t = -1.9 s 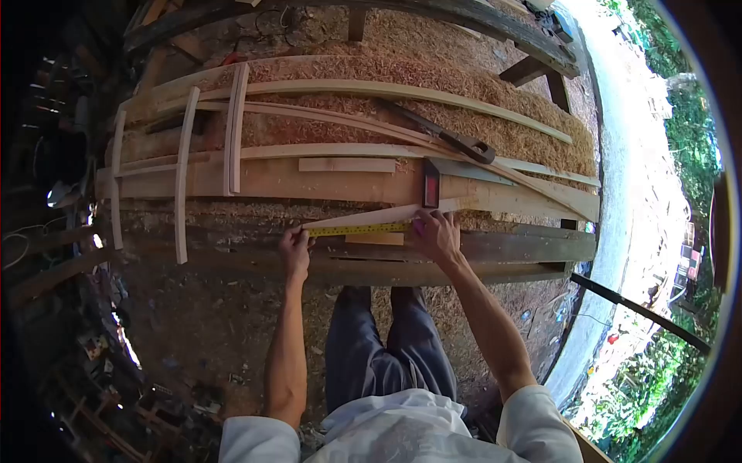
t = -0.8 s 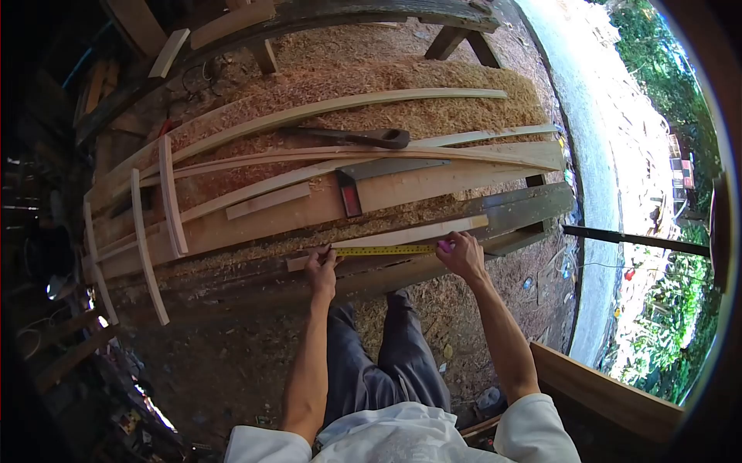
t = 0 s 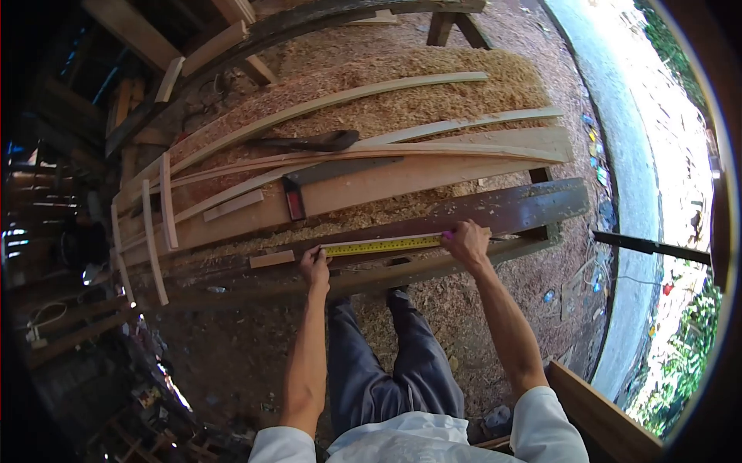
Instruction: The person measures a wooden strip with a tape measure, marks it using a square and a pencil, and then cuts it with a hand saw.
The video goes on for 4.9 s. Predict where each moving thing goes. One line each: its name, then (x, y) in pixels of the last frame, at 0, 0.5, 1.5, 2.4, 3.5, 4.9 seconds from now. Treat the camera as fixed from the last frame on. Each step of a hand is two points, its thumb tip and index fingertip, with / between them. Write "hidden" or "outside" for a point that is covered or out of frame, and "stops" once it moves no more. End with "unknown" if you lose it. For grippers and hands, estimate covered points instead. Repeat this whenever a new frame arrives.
pink tape measure with yellow blade: (449, 237) (498, 228) (488, 231) (496, 229) stops
hand saw with dark handle: (313, 144) (313, 144) (313, 144) (304, 145) (315, 116) (303, 112)
long pale wooden slat: (255, 182) (255, 182) (255, 182) (255, 182) (260, 186) (286, 143)
bunch of long thin reddish slats: (284, 159) (284, 159) (284, 159) (284, 159) (283, 156) (283, 139)
left hand: (322, 249)/(321, 245) (311, 250)/(311, 246) (311, 250)/(309, 247) (251, 188)/(250, 183) (261, 172)/(256, 161) (248, 206)/(247, 187)
right hand: (445, 235)/(451, 230) (493, 227)/(495, 219) (481, 223)/(494, 213) (331, 151)/(324, 133) (351, 115)/(361, 107) (370, 183)/(363, 161)

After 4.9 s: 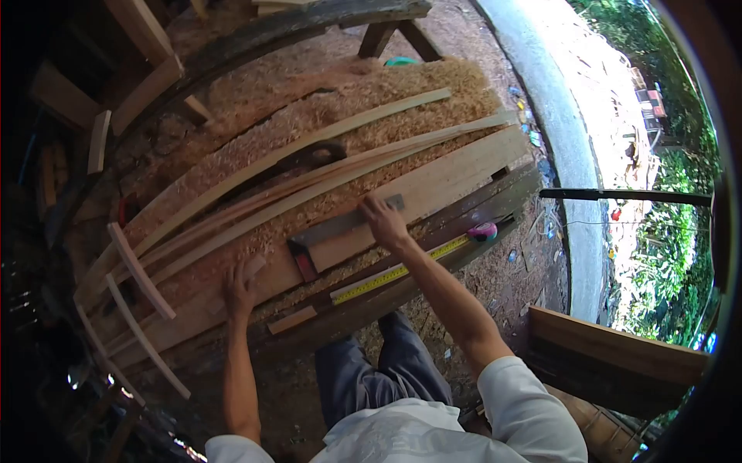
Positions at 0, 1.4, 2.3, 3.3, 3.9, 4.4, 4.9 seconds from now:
pink tape measure with yellow blade: (483, 231) (483, 231) (479, 237) (464, 245) (464, 246) (456, 260) (457, 262)
black pencil: hidden (332, 211) (461, 257) (437, 269) (437, 273) (429, 273) (436, 266)
steel try square with red and black handle: (325, 231) (300, 249) (293, 244) stops
left hand: (253, 277)/(246, 258) (295, 254)/(287, 240) (405, 277)/(402, 262) (385, 292)/(378, 274) (396, 279)/(391, 267) stops
right hand: (373, 223)/(361, 202) (355, 212)/(348, 203) (443, 255)/(444, 251) (419, 271)/(420, 266) (419, 263)/(416, 259) (412, 270)/(410, 261) (420, 263)/(418, 260)

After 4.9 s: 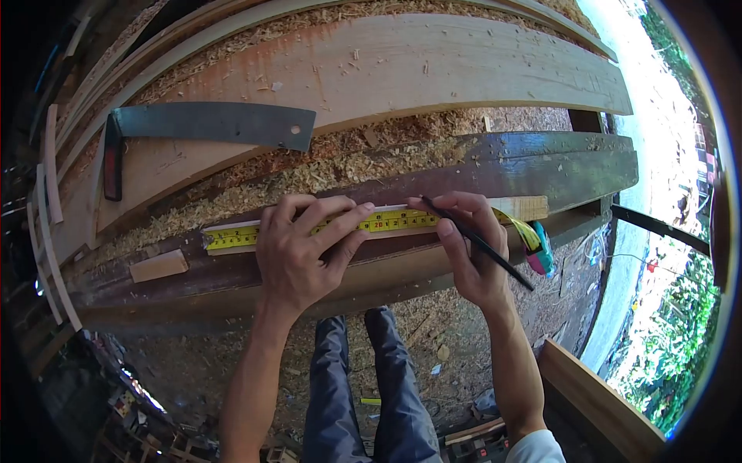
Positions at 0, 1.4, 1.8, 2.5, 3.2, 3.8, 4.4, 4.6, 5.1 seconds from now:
pink tape measure with yellow blade: (540, 249) (543, 244) (542, 243) (540, 244) (529, 232) (375, 252) (291, 250) (319, 254) (351, 258)
flat pale wooden strip with yellowish end: (383, 221) (384, 219) (387, 220) (387, 221) (390, 219) (405, 216) (396, 216) stops
black pencil: (478, 242) (474, 246) (471, 248) (470, 247) (549, 273) (507, 260) (509, 316) (515, 327) (450, 361)
left hand: (364, 233)/(366, 209) (361, 231)/(367, 208) (361, 230)/(367, 208) (360, 233)/(361, 208) (360, 231)/(362, 215) (355, 234)/(358, 226) (344, 286)/(362, 272) (359, 314)/(370, 296) (386, 380)/(388, 368)
right hand: (436, 222)/(431, 214) (424, 242)/(428, 234) (423, 240)/(426, 234) (422, 243)/(425, 235) (503, 258)/(514, 240) (489, 262)/(507, 237) (498, 304)/(511, 292) (505, 320)/(518, 306) (451, 350)/(449, 336)

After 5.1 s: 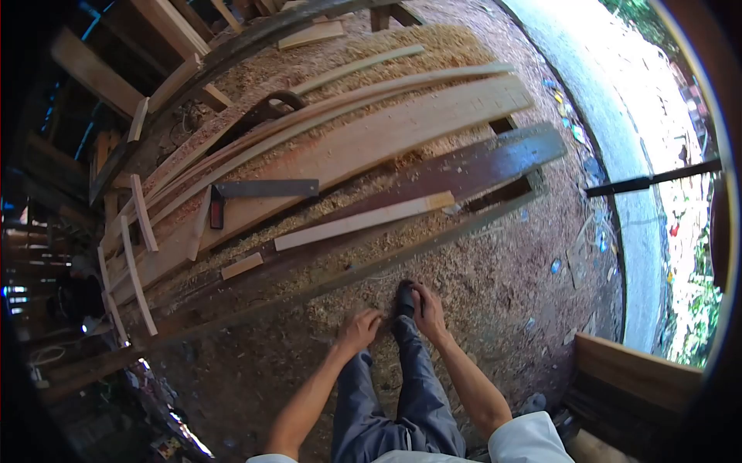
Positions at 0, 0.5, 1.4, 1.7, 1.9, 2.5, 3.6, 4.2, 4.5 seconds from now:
pink tape measure with yellow blade: (358, 263) (377, 275) (388, 357) (314, 396) (236, 368) (163, 255) stops
black pencil: (419, 303) (409, 316) (412, 351) (347, 332) (308, 318) (172, 248) (284, 248) (368, 256) (364, 263)
steel try square with red and black handle: (247, 190) (247, 190) (247, 190) (247, 190) (247, 190) (247, 190) (266, 220) (353, 221) (354, 226)
left hand: (378, 320)/(380, 313) (349, 321)/(351, 321) (385, 357)/(386, 346) (316, 388)/(321, 377) (246, 365)/(250, 356) (168, 259)/(171, 255) (238, 236)/(229, 206) (326, 221)/(328, 199) (331, 233)/(329, 201)
right hand: (415, 293)/(414, 286) (403, 313)/(404, 309) (401, 350)/(410, 340) (330, 382)/(334, 368) (250, 354)/(255, 337) (174, 250)/(176, 241) (291, 250)/(287, 219) (358, 262)/(373, 239) (353, 268)/(370, 246)

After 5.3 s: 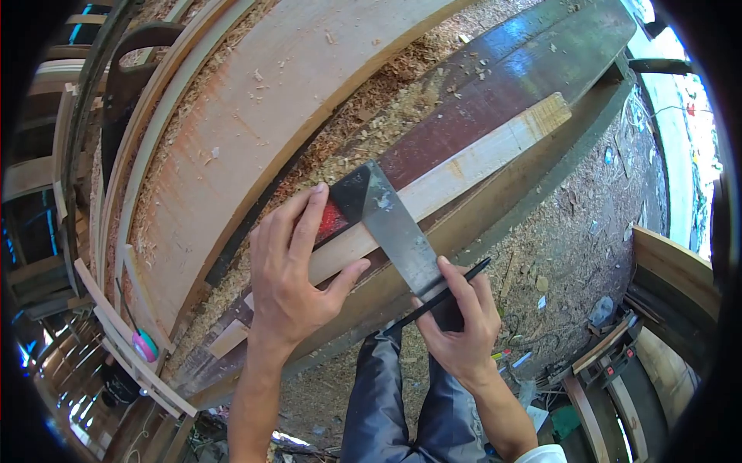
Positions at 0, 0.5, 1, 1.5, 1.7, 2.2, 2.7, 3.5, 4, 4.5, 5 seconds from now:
black pencil: (436, 299) (438, 300) (438, 300) (509, 288) (502, 250) (480, 228) (496, 237) (466, 329) (456, 303) (188, 175) (183, 215)
steel try square with red and black handle: (386, 214) (385, 219) (385, 221) (388, 224) (389, 223) (388, 222) (388, 220) (378, 243) (340, 213) (165, 196) (159, 214)
left hand: (358, 266)/(325, 186) (361, 266)/(326, 191) (357, 266)/(328, 195) (358, 264)/(327, 195) (359, 265)/(328, 195) (361, 265)/(325, 195) (360, 266)/(326, 195) (343, 261)/(297, 220) (304, 247)/(245, 217) (151, 248)/(135, 252) (149, 265)/(133, 248)
right hand: (424, 303)/(444, 257) (421, 310)/(444, 264) (419, 308)/(446, 261) (480, 272)/(480, 242) (462, 242)/(459, 223) (430, 221)/(429, 205) (455, 243)/(460, 248) (436, 312)/(441, 285) (420, 300)/(433, 254) (172, 177)/(135, 162) (190, 215)/(175, 206)

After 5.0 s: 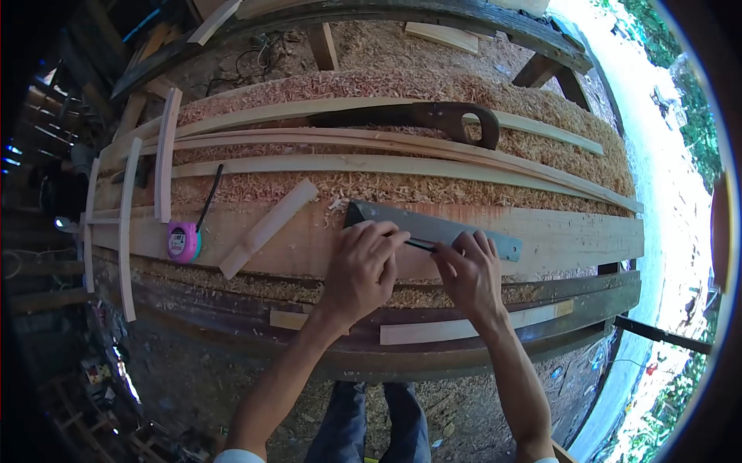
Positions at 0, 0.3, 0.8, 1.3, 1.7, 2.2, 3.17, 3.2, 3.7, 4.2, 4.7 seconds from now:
flat pale wooden strip with yellowish end: (475, 328) (475, 328) (475, 328) (475, 328) (479, 308) (494, 314) (602, 380) (605, 380) (657, 325) (673, 288) (668, 271)
hand saw with dark handle: (412, 117) (412, 117) (424, 112) (528, 232) (589, 361) (580, 381) (645, 383) (647, 383) (683, 328) (689, 306) (685, 314)
left hand: (393, 253)/(403, 235) (393, 247)/(400, 232) (394, 99)/(389, 93) (494, 183)/(518, 155) (438, 362)/(444, 329) (437, 357)/(437, 335) (582, 422)/(602, 408) (586, 422)/(606, 408) (658, 356)/(665, 338) (678, 322)/(674, 315) (683, 314)/(680, 307)
right hand: (442, 259)/(442, 247) (456, 246)/(459, 231) (473, 116)/(485, 105) (576, 287)/(568, 274) (565, 417)/(551, 422) (562, 419)/(563, 411) (642, 398)/(636, 398) (644, 398)/(639, 397) (683, 346)/(678, 340) (693, 320)/(687, 315) (689, 328)/(682, 325)

